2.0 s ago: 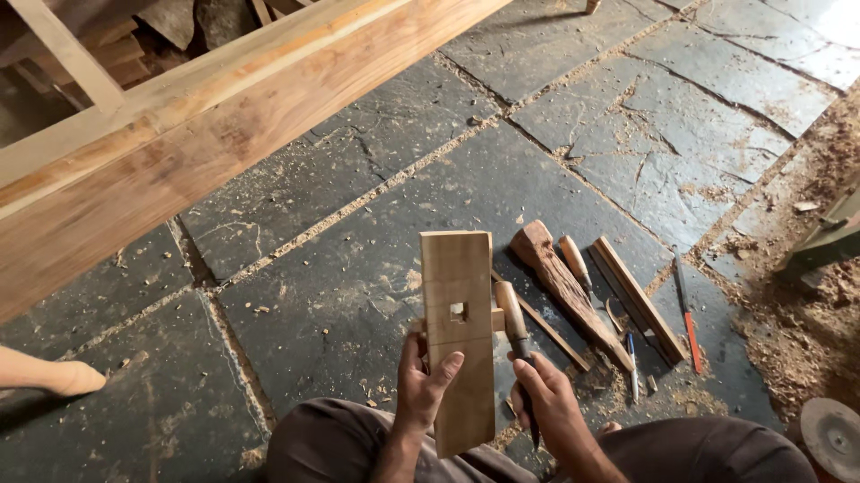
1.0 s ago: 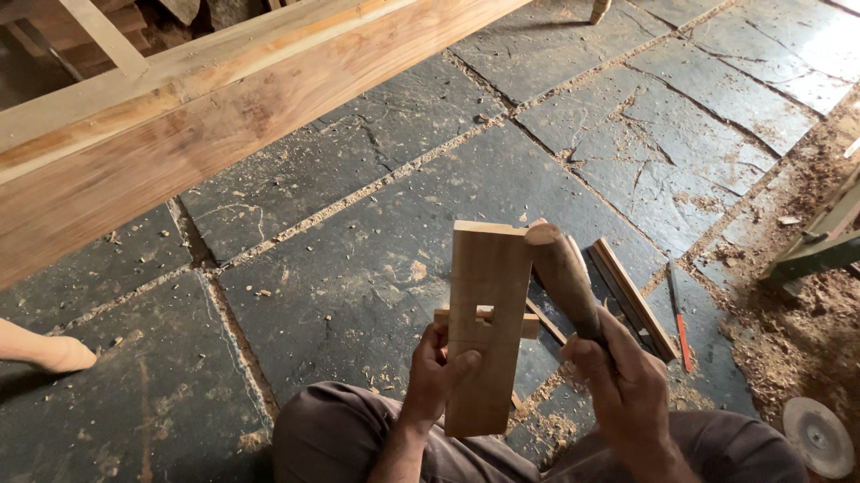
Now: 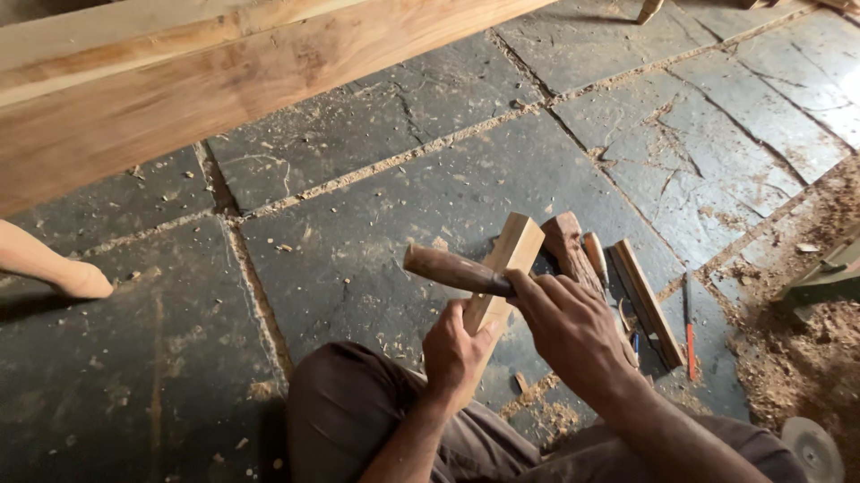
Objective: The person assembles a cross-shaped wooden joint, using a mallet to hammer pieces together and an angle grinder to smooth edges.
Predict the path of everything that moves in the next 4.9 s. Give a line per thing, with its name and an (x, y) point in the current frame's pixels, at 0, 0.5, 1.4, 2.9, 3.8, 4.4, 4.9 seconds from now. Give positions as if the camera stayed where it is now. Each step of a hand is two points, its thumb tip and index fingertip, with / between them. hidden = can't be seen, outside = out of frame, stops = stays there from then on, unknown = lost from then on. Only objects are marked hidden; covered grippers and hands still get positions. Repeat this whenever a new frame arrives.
wooden board with square hole: (492, 306) (494, 312) (494, 309) (459, 302) (444, 332) (463, 303) (463, 303)
chisel with dark wooden handle: (511, 286) (511, 294) (508, 297) (516, 339) stops
small tapered wooden wedge: hidden hidden hidden (549, 305) (526, 311) (511, 346) (510, 342)
left hand: (496, 321)/(473, 304) (496, 324)/(469, 303) (493, 323)/(468, 304) (431, 304)/(422, 292) (427, 318)/(419, 311) (493, 322)/(495, 320) (484, 316)/(490, 318)
right hand: (521, 305)/(514, 276) (529, 307)/(519, 289) (531, 313)/(519, 296) (476, 356)/(469, 335) (524, 328)/(522, 335) (515, 357)/(494, 351) (521, 356)/(490, 367)

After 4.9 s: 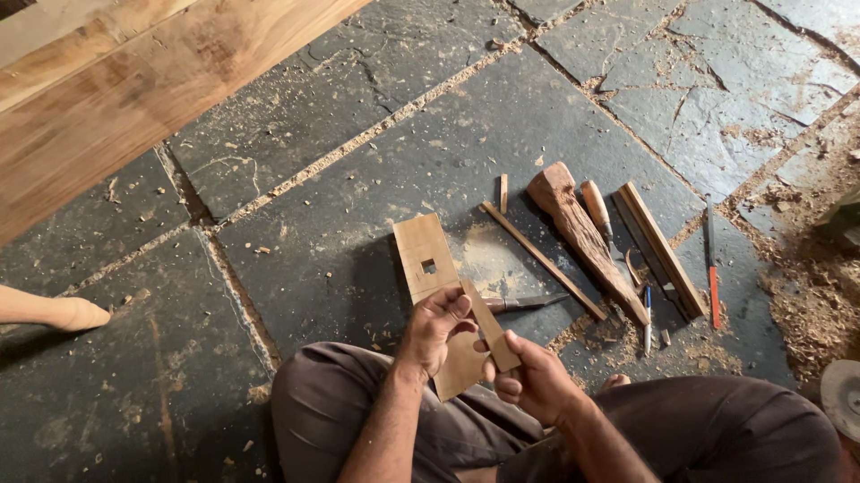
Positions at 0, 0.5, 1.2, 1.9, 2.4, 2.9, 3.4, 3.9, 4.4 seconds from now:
wooden board with square hole: (434, 290) (434, 290) (443, 311) (411, 250) (416, 258) stops
small tapered wooden wedge: (489, 325) (487, 329) (429, 296) (423, 304) stops
orange angle grinder: (845, 432) (845, 432) (845, 432) (845, 432) (838, 453) outside outside (711, 414) (658, 365)
left hand: (465, 297)/(475, 296) (445, 284)/(469, 287) (428, 279)/(430, 262) (432, 299)/(422, 284) (524, 368)/(518, 371) outside outside/(717, 475) outside/(642, 420) outside/(620, 450)
right hand: (513, 332)/(482, 346) (514, 333)/(485, 352) (470, 360)/(465, 365) (679, 350)/(692, 334) (692, 366)/(703, 356) (835, 403)/(818, 374) (824, 444)/(768, 380) (702, 360)/(650, 344) (646, 348)/(605, 345)

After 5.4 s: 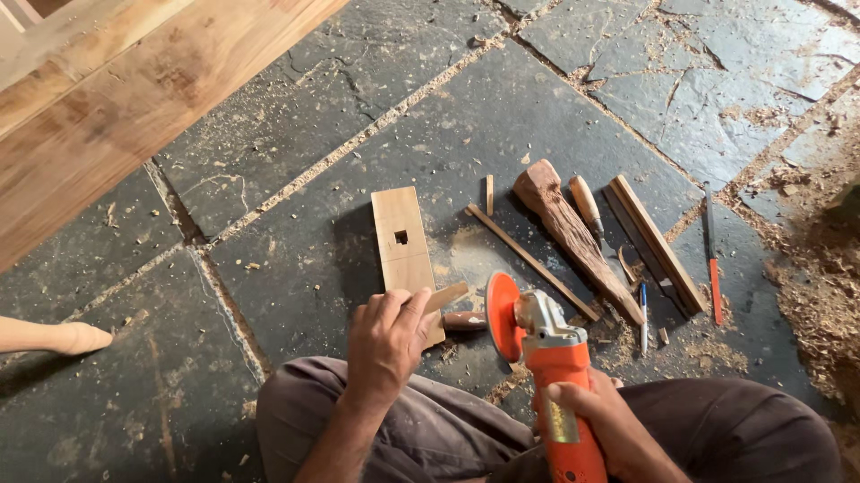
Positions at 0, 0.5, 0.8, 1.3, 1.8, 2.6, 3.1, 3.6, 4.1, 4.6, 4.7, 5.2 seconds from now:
small tapered wooden wedge: (433, 302) (445, 307) (440, 301) (425, 300) (441, 313) (431, 315) (424, 312) (433, 328) (420, 325) stops
orange angle grinder: (559, 378) (552, 376) (553, 379) (560, 382) (552, 381) (551, 385) (553, 388) (547, 390) stops
left hand: (437, 315)/(424, 286) (445, 322)/(437, 292) (441, 317)/(431, 289) (430, 316)/(416, 287) (439, 328)/(434, 301) (430, 326)/(423, 305) (423, 322)/(417, 307) (424, 328)/(423, 326) (423, 338)/(414, 319) (423, 334)/(417, 328) (423, 335)/(419, 330) (416, 329)/(419, 334)
right hand: (557, 388)/(541, 383) (548, 386)/(532, 383) (549, 386)/(532, 389) (552, 388)/(538, 386) (548, 391)/(532, 391) (547, 392)/(532, 401) (547, 399)/(532, 396) (543, 401)/(530, 395) (541, 397)/(540, 386) (542, 396)/(543, 387) (540, 399)/(543, 385) (541, 406)/(535, 383)

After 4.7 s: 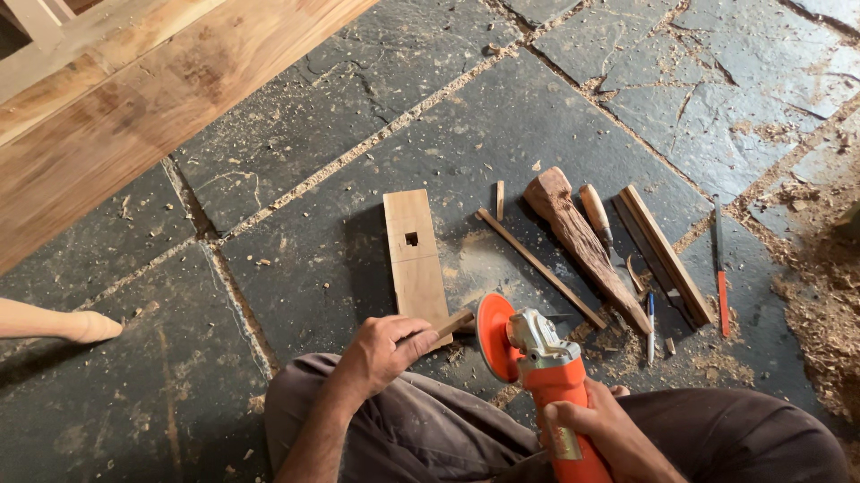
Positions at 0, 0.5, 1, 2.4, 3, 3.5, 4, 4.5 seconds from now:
small tapered wooden wedge: (437, 331) (431, 328) (417, 332) (423, 318) (421, 312) (424, 315) (422, 313) (403, 306)
left hand: (434, 336)/(429, 331) (427, 329)/(429, 335) (401, 316)/(420, 340) (423, 319)/(426, 304) (408, 313)/(413, 306) (412, 314)/(418, 307) (412, 313)/(419, 303) (398, 309)/(387, 298)
right hand: (549, 401)/(551, 389) (551, 408)/(544, 386) (552, 400)/(552, 388) (539, 401)/(537, 385) (550, 404)/(526, 400) (551, 409)/(525, 403) (551, 409)/(521, 404) (540, 414)/(528, 394)

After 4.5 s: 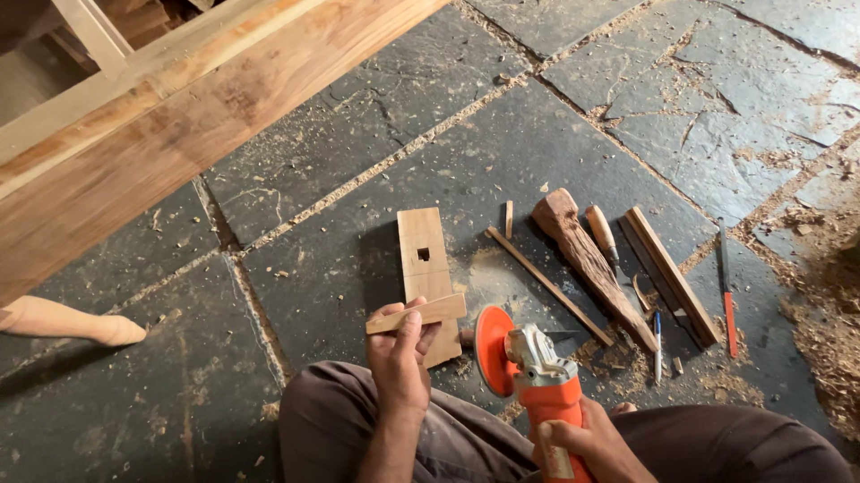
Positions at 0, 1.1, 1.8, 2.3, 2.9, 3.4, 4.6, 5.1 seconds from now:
left hand: (411, 316)/(401, 306) (394, 313)/(397, 309) (413, 320)/(411, 313) (395, 318)/(392, 312) (391, 315)/(397, 306) (414, 319)/(419, 310) (411, 328)/(408, 315) (400, 325)/(397, 314)

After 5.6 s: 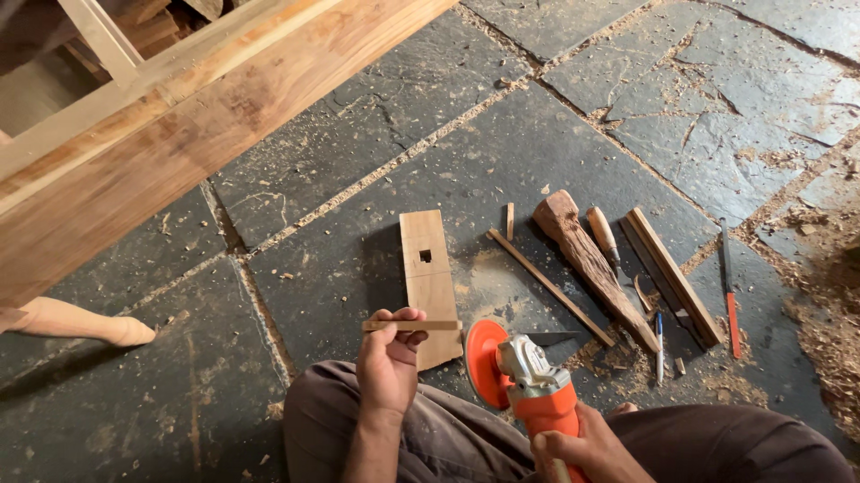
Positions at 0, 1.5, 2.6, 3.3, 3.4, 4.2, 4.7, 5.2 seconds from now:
small tapered wooden wedge: (411, 326) hidden (405, 336) (406, 344) (401, 346) (394, 362) (393, 363) (390, 368)
orange angle grinder: (547, 413) (656, 396) (570, 442) (564, 437) (568, 439) (567, 451) (548, 454) (547, 466)
left hand: (390, 327)/(390, 314) outside (366, 309)/(374, 300) (354, 315)/(373, 300) (340, 315)/(370, 307) (330, 316)/(358, 343) (326, 307)/(361, 334) (320, 311)/(354, 337)
right hand: (545, 435)/(532, 412) (670, 374)/(625, 373) (560, 476)/(556, 425) (559, 465)/(548, 430) (561, 467)/(554, 429) (566, 476)/(549, 436) (551, 478)/(533, 444) outside/(530, 447)

